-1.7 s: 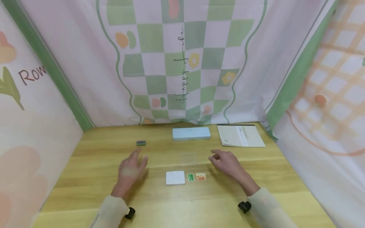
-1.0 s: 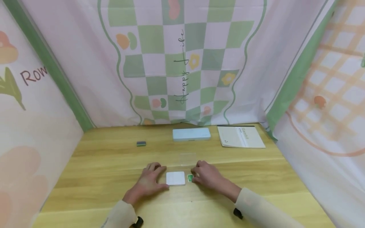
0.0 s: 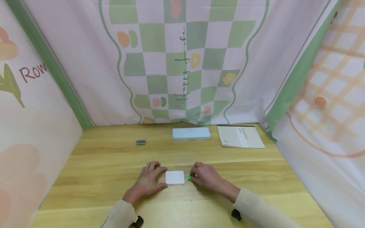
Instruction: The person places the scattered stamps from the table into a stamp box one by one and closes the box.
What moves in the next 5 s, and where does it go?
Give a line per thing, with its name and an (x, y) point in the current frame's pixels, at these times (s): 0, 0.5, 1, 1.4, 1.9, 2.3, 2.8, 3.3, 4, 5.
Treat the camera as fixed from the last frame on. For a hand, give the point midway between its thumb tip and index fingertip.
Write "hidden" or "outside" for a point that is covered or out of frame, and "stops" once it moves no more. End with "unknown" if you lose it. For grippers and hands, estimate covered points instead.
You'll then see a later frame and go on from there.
green stamp: (190, 178) (190, 181) (183, 175) (175, 171) (169, 177) stops
right hand: (198, 178) (197, 182) (189, 175) (183, 170) (178, 173) (179, 174) (179, 174) (179, 173) (179, 173) (209, 176)

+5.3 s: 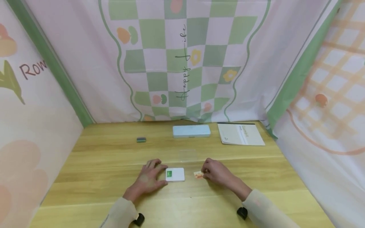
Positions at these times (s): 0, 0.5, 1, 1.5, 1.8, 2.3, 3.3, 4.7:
orange stamp: (199, 175) (198, 175) (190, 172) (180, 174) stops
right hand: (210, 174) (208, 175) (200, 171) (190, 171) (190, 171) (189, 171) (189, 170) (199, 158)

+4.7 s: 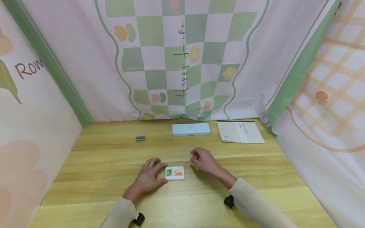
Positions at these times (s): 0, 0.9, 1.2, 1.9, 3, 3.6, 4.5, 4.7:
clear plastic box lid: (188, 155) (187, 154) (187, 154) (188, 155) (176, 170) stops
right hand: (198, 157) (200, 155) (200, 154) (200, 155) (190, 170) (188, 171) stops

